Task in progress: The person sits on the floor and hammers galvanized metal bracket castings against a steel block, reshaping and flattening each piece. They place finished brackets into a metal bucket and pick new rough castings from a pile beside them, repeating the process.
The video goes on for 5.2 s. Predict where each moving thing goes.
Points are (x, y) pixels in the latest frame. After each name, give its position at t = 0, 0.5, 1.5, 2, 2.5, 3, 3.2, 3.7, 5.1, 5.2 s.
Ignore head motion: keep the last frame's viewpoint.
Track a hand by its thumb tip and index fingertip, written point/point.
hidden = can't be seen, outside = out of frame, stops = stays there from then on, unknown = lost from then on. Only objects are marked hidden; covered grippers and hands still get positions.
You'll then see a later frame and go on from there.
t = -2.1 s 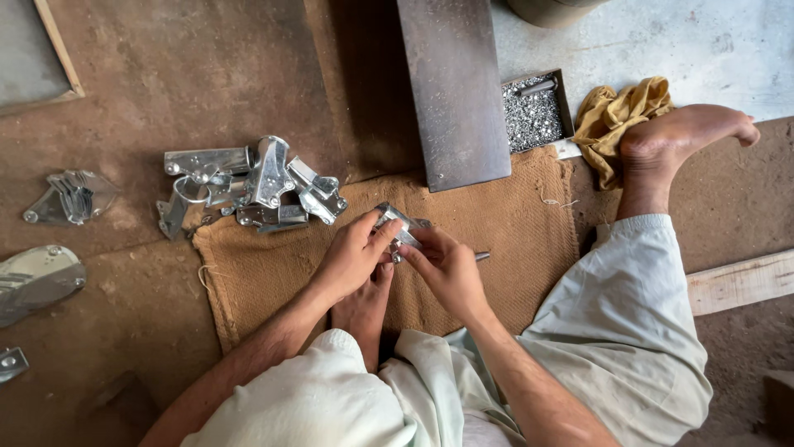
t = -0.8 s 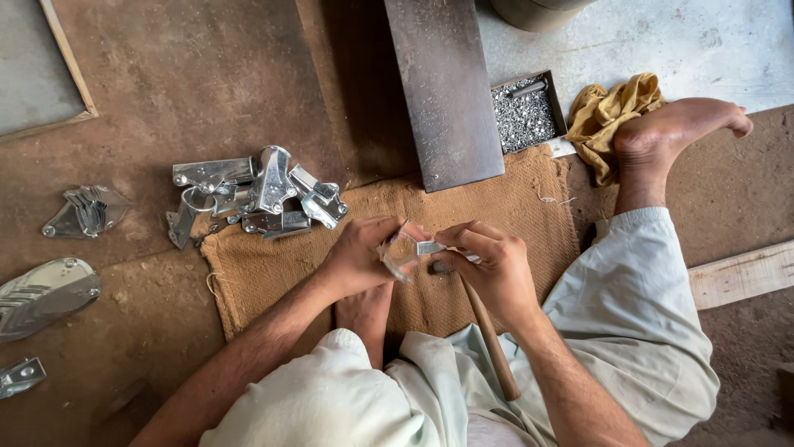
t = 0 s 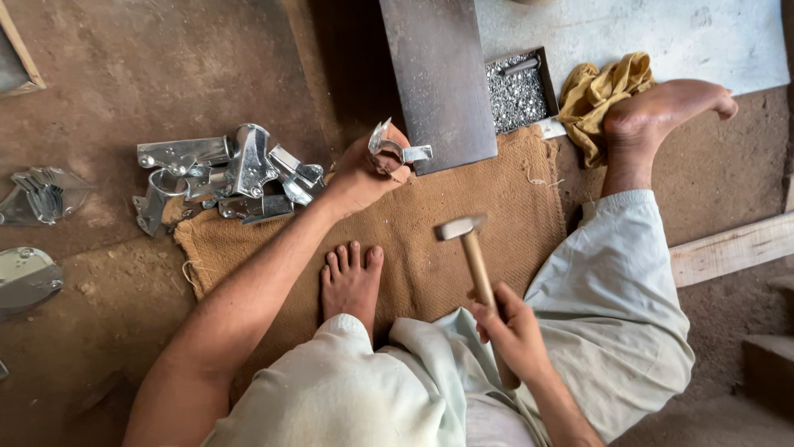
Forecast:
wooden-handled hammer: (478, 273) (472, 211) (493, 220) (482, 200) (502, 234) (550, 208) (468, 191) (476, 266) (484, 268) (484, 268)
galvanized metal bracket: (392, 151) (383, 147) (392, 161) (393, 160) (393, 162) (402, 152) (401, 153) (377, 157) (404, 161) (404, 134)
left hand: (407, 174)/(405, 157) (404, 170)/(400, 153) (406, 175)/(404, 159) (407, 175)/(407, 155) (411, 177)/(404, 160) (414, 167)/(407, 122) (415, 156)/(412, 110) (361, 185)/(368, 182) (399, 195)/(381, 158) (395, 171)/(382, 121)
right hand: (474, 305)/(472, 298) (479, 255)/(476, 272) (485, 251)/(491, 264) (488, 245)/(497, 258) (491, 253)/(498, 259) (511, 260)/(513, 261) (481, 227)/(490, 230) (457, 254)/(455, 239) (516, 118)/(520, 105) (499, 107)/(500, 87)

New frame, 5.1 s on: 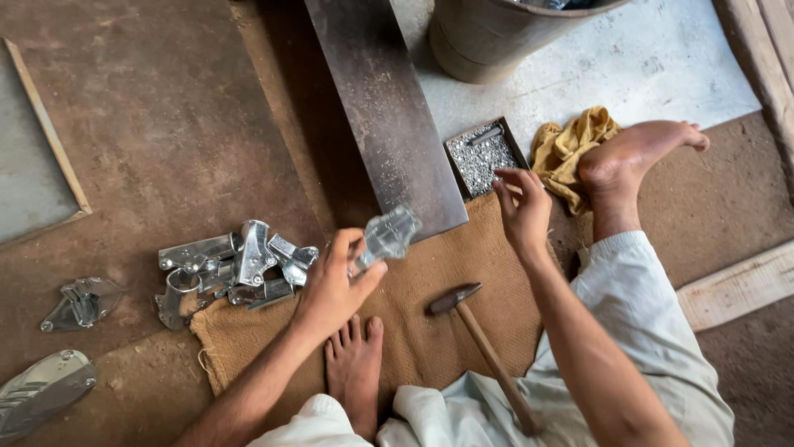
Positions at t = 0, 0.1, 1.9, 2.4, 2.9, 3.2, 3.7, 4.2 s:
wooden-handled hammer: (478, 338) (478, 338) (478, 338) (478, 338) (478, 338) (478, 338) (482, 314) (461, 255)
galvanized metal bracket: (386, 237) (382, 214) (343, 206) (347, 199) (409, 253) (424, 269) (407, 195) (412, 201)
left hand: (384, 268)/(365, 237) (378, 247)/(362, 205) (340, 227)/(334, 200) (351, 239)/(339, 214) (388, 296)/(391, 270) (408, 295)/(401, 257) (401, 219)/(401, 179) (407, 224)/(411, 185)
right hand: (489, 183)/(493, 170) (475, 173)/(473, 157) unknown

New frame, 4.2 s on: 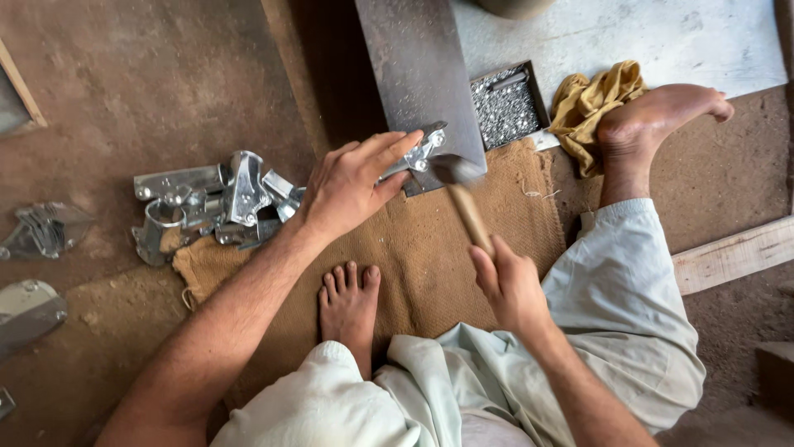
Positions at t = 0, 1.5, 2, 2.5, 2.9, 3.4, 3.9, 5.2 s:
wooden-handled hammer: (470, 217) (470, 305) (470, 305) (480, 243) (472, 196) (507, 217) (487, 192) (460, 310)
galvanized metal bracket: (418, 151) (393, 173) (404, 160) (405, 164) (408, 169) (411, 169) (414, 170) (366, 201)
left hand: (409, 178)/(419, 133) (383, 201)/(381, 155) (394, 183)/(394, 138) (397, 188)/(398, 142) (397, 195)/(404, 148) (402, 193)/(409, 144) (407, 191)/(408, 145) (360, 200)/(355, 167)
right hand: (482, 255)/(487, 272) (456, 212)/(454, 203) (486, 222)/(487, 223) (489, 284)/(486, 296) (491, 238)/(495, 256) (494, 237)/(498, 256) (496, 233)/(494, 261) (473, 286)/(464, 278)

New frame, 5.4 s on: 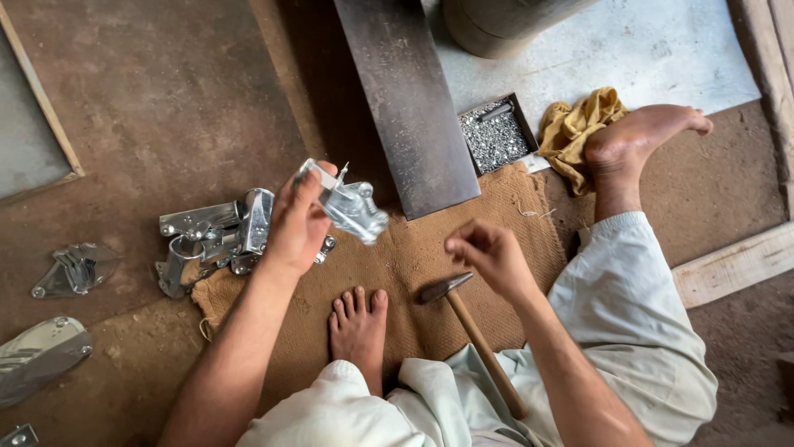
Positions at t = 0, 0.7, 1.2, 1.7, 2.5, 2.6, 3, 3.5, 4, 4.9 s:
wooden-handled hammer: (469, 327) (468, 323) (471, 242) (471, 238) (539, 292) (462, 239) (475, 338) (475, 338) (474, 337) (483, 248)
galvanized metal bracket: (346, 205) (393, 160) (398, 159) (393, 160) (396, 172) (396, 171) (401, 177) (405, 173) (421, 168) (428, 172)
left hand: (313, 178)/(332, 172) (393, 132)/(391, 143) (407, 140)/(394, 141) (404, 138)/(394, 141) (405, 152)/(393, 152) (406, 152)/(392, 149) (399, 172)/(370, 155) (385, 179)/(385, 164) (403, 175)/(398, 169) (409, 188)/(408, 160)
right hand: (451, 248)/(450, 243) (456, 319)/(472, 292) (483, 282)/(481, 300) (472, 260)/(480, 281) (480, 264)/(487, 283) (472, 266)/(479, 287) (486, 322)/(476, 314) (434, 222)/(438, 213) (470, 354)/(485, 330) (485, 270)/(496, 279)

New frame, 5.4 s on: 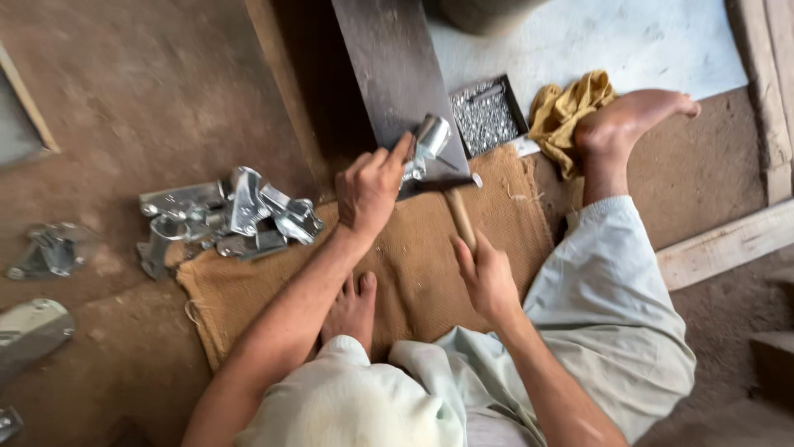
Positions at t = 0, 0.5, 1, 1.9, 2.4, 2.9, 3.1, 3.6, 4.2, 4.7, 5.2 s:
wooden-handled hammer: (462, 220) (462, 307) (456, 307) (425, 299) (425, 299) (425, 299) (425, 299) (455, 258) (442, 249) (503, 317) (434, 214)
galvanized metal bracket: (290, 214) (291, 216) (291, 218) (349, 261) (364, 250) (378, 238) (384, 233) (391, 201) stops
left hand: (401, 167)/(401, 140) (498, 19)/outside (284, 225)/(283, 191) (367, 237)/(367, 224) unknown
right hand: (458, 252)/(470, 264) (461, 304)/(467, 315) (433, 268)/(433, 257) (398, 215)/(403, 193) unknown

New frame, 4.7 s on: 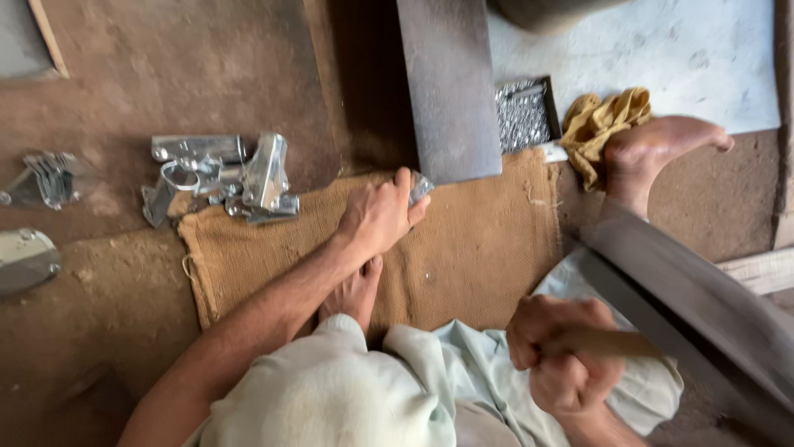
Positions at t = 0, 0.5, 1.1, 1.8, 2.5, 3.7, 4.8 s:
wooden-handled hammer: (627, 341) (473, 207) (493, 245) (472, 290) stops
galvanized metal bracket: (418, 187) (419, 186) (416, 183) (381, 238) (375, 237) (373, 188) (420, 117)
left hand: (425, 200)/(400, 188) (425, 199)/(402, 185) (428, 199)/(401, 184) (373, 228)/(379, 230) (371, 225)/(375, 221) (376, 236)/(364, 210) (438, 135)/(426, 111)
right hand: (548, 332)/(530, 331) (476, 248)/(498, 254) (482, 265)/(489, 262) (455, 243)/(439, 226) (420, 172)/(424, 150) (404, 225)/(399, 200) (469, 321)/(474, 309)

